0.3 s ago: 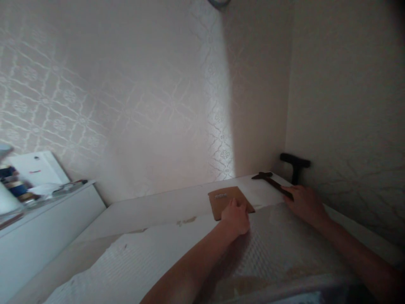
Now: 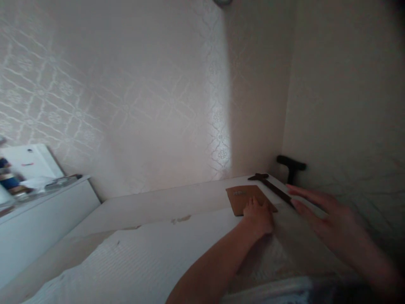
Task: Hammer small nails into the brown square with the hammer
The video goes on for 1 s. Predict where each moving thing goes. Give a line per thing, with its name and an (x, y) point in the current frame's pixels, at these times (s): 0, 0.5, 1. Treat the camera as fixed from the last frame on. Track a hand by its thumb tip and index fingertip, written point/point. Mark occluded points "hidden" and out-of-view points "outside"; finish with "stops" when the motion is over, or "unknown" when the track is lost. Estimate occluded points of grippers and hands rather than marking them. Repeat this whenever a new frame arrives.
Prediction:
left hand: (273, 218)/(267, 205) (239, 219)/(238, 207) (171, 232)/(172, 221)

